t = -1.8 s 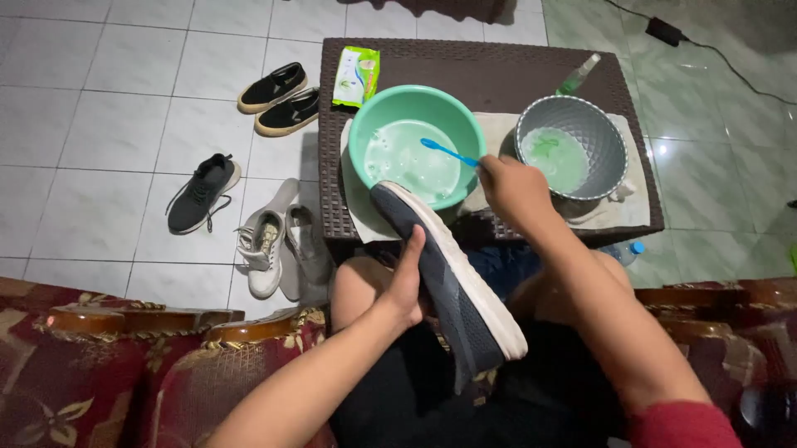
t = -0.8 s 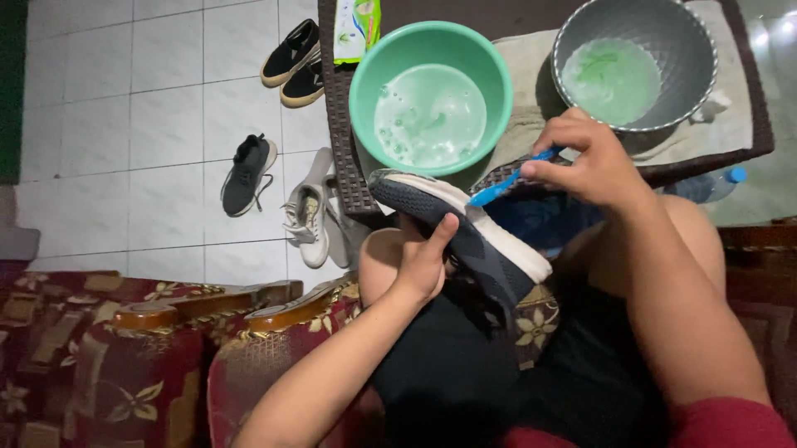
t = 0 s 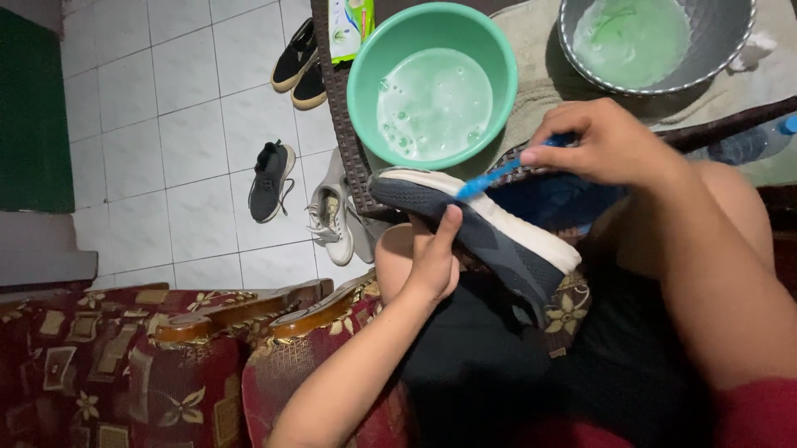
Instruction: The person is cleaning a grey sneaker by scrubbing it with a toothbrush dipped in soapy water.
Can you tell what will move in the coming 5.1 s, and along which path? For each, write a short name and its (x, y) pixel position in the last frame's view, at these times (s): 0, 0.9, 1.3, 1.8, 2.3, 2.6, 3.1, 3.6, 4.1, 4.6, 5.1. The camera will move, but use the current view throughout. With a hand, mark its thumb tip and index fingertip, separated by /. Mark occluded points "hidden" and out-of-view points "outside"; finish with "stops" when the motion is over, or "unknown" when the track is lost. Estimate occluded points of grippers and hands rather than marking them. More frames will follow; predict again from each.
blue toothbrush: (508, 168) (519, 172) (498, 169) (492, 166) (512, 158) (517, 166) (510, 164) (521, 163) (504, 151) (498, 165) (488, 169)
left hand: (453, 209)/(436, 184) (434, 199)/(453, 190) (473, 202)/(442, 184) (505, 231)/(472, 195) (491, 224)/(453, 187) (481, 221)/(453, 189) (472, 221)/(446, 196) (470, 215)/(446, 186) (494, 227)/(441, 184) (502, 236)/(431, 184) (474, 215)/(439, 190)
right hand: (523, 164)/(529, 161) (535, 166)/(538, 160) (513, 161)/(519, 159) (507, 156)/(518, 155) (527, 150)/(538, 146) (536, 155)/(547, 150) (527, 157)/(535, 152) (538, 157)/(548, 148) (518, 143)/(543, 141) (514, 158)/(534, 150) (500, 160)/(522, 157)

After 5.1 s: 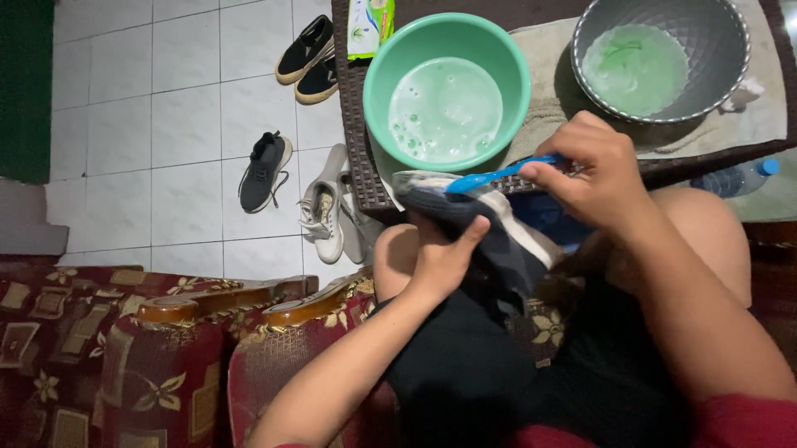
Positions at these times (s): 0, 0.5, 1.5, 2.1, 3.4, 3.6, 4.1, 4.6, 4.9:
grey sneaker with white sole: (483, 233) (456, 210) (435, 201) (447, 205) (489, 252) (492, 251) (481, 252) (493, 255) (493, 255)
blue toothbrush: (503, 173) (480, 178) (480, 176) (501, 172) (512, 178) (518, 165) (526, 194) (523, 164) (537, 169)
left hand: (486, 216)/(449, 191) (461, 198)/(451, 231) (413, 176)/(385, 189) (425, 192)/(419, 208) (433, 179)/(478, 189) (438, 184)/(483, 198) (438, 185)/(473, 190) (468, 203)/(460, 180) (471, 209)/(462, 184)
right hand: (516, 165)/(536, 165) (494, 176)/(508, 175) (499, 183)/(512, 188) (516, 171)/(525, 169) (531, 181)/(542, 185) (536, 168)/(552, 171) (547, 194)/(556, 194) (543, 167)/(545, 163) (557, 172)/(560, 167)

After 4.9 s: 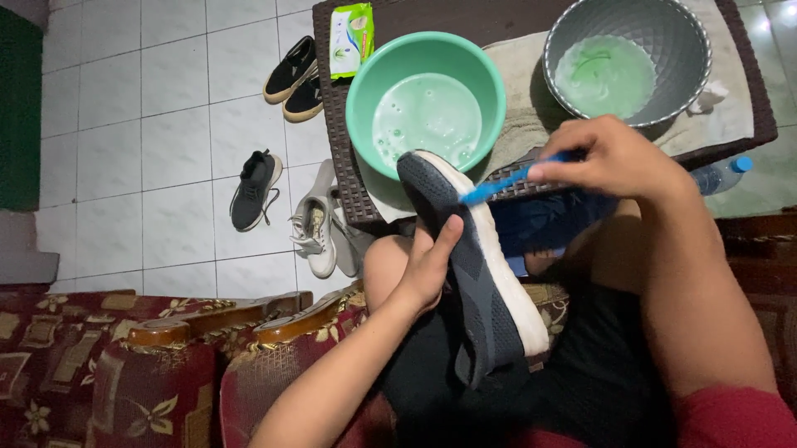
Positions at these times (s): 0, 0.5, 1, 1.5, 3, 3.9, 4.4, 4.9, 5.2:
grey sneaker with white sole: (477, 264) (475, 260) (465, 242) (463, 236) (444, 231) (467, 253) (457, 242) (465, 238) (452, 244)
blue toothbrush: (513, 179) (518, 165) (487, 173) (466, 180) (501, 197) (493, 191) (518, 192) (445, 126) (444, 141)
left hand: (453, 220)/(445, 195) (467, 227)/(437, 194) (462, 220)/(413, 201) (481, 231)/(410, 198) (389, 198)/(392, 191) (424, 195)/(434, 199) (400, 197)/(424, 191) (416, 200)/(434, 195) (428, 202)/(423, 189)
right hand: (532, 181)/(535, 176) (538, 162)/(543, 161) (503, 176)/(505, 178) (481, 182)/(489, 194) (518, 198)/(522, 206) (511, 187)/(512, 201) (536, 191)/(536, 202) (473, 122)/(471, 116) (463, 126)/(463, 132)

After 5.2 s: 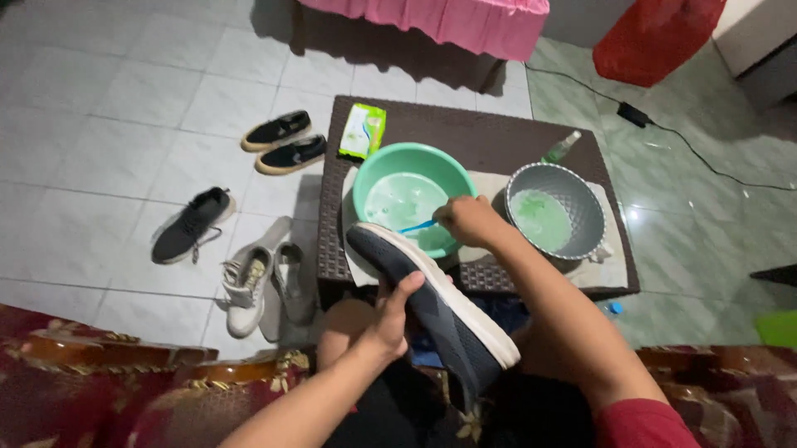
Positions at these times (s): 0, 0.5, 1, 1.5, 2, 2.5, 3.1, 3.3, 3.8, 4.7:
grey sneaker with white sole: (438, 306) (434, 302) (429, 298) (430, 296) (431, 298) (423, 279) (417, 271) (416, 267) (400, 255) (407, 263)
blue toothbrush: (423, 225) (494, 258) (477, 275) (474, 261) (483, 281) (488, 282) (484, 300) (487, 289) (477, 303) (480, 283)
left hand: (436, 263)/(414, 255) (443, 289)/(407, 260) (433, 281)/(405, 261) (432, 271)/(411, 258) (432, 270)/(416, 257) (443, 283)/(408, 241) (449, 296)/(392, 217) (442, 289)/(392, 218) (425, 276)/(368, 211) (438, 292)/(386, 233)
right hand: (443, 218)/(440, 223) (499, 257)/(505, 255) (485, 272)/(491, 271) (485, 259)/(490, 260) (493, 279)/(497, 279) (494, 279)/(495, 275) (492, 300)/(496, 291) (496, 285)/(496, 283) (484, 300)/(496, 295) (492, 279)/(496, 271)

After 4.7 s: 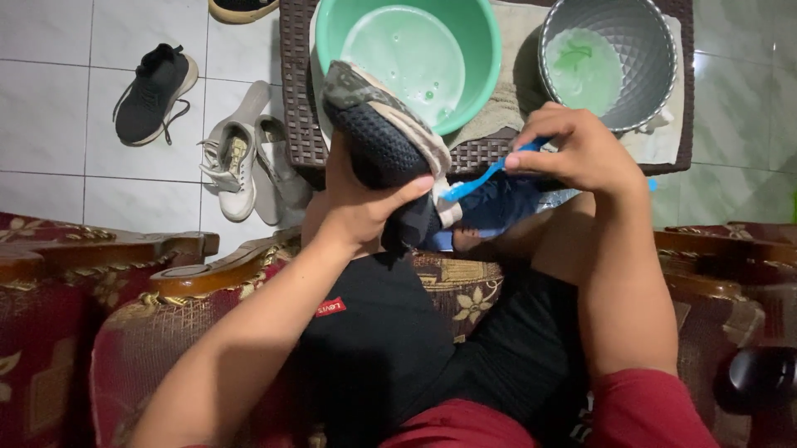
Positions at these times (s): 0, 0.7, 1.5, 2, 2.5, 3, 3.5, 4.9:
grey sneaker with white sole: (392, 149) (388, 150) (410, 168) (413, 171) (428, 184) (443, 200) (453, 199) (476, 226)
blue toothbrush: (491, 172) (487, 195) (489, 176) (495, 162) (505, 154) (507, 138) (496, 132) (560, 209)
left hand: (432, 188)/(363, 105) (426, 176)/(358, 84) (441, 208)/(386, 124) (435, 189)/(391, 122) (454, 203)/(405, 137) (466, 220)/(416, 147) (475, 234)/(419, 133) (485, 269)/(464, 158)
right hand: (508, 167)/(514, 156) (501, 193)/(507, 177) (496, 170)/(505, 157) (507, 152)/(517, 140) (517, 140)/(525, 129) (517, 123)/(518, 124) (511, 118)/(514, 130) (567, 193)/(597, 182)

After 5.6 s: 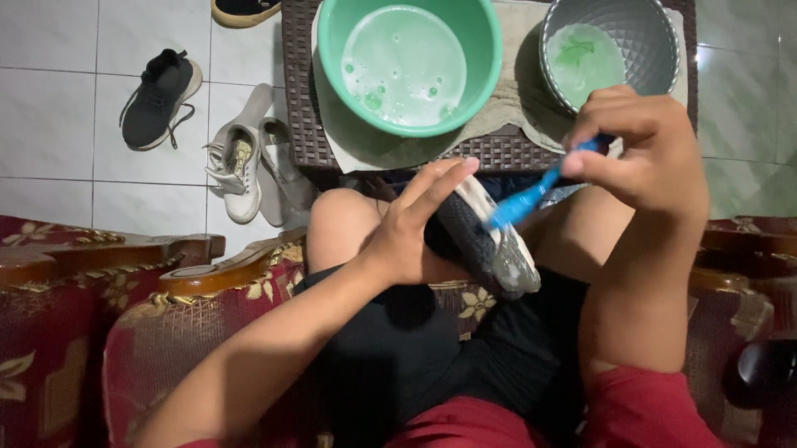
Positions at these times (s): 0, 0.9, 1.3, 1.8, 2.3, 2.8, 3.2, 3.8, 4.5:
grey sneaker with white sole: (483, 236) (474, 236) (448, 223) (464, 227) (474, 232) (475, 228) (478, 229) (462, 223) (417, 182)
blue toothbrush: (549, 180) (547, 229) (531, 223) (522, 226) (557, 230) (569, 229) (558, 240) (553, 212) (500, 158)
left hand: (483, 272)/(469, 167) (481, 274)/(458, 160) (466, 248)/(423, 140) (479, 263)/(450, 150) (476, 260)/(459, 160) (479, 262)/(459, 160) (479, 261)/(459, 161) (472, 252)/(440, 147) (453, 202)/(376, 115)
right hand: (555, 164)/(572, 166) (550, 217)/(545, 193) (538, 208)/(534, 188) (525, 214)/(528, 188) (567, 230)/(590, 192) (580, 232)/(608, 189) (566, 237)/(592, 206) (560, 202)/(553, 176) (512, 145)/(535, 144)

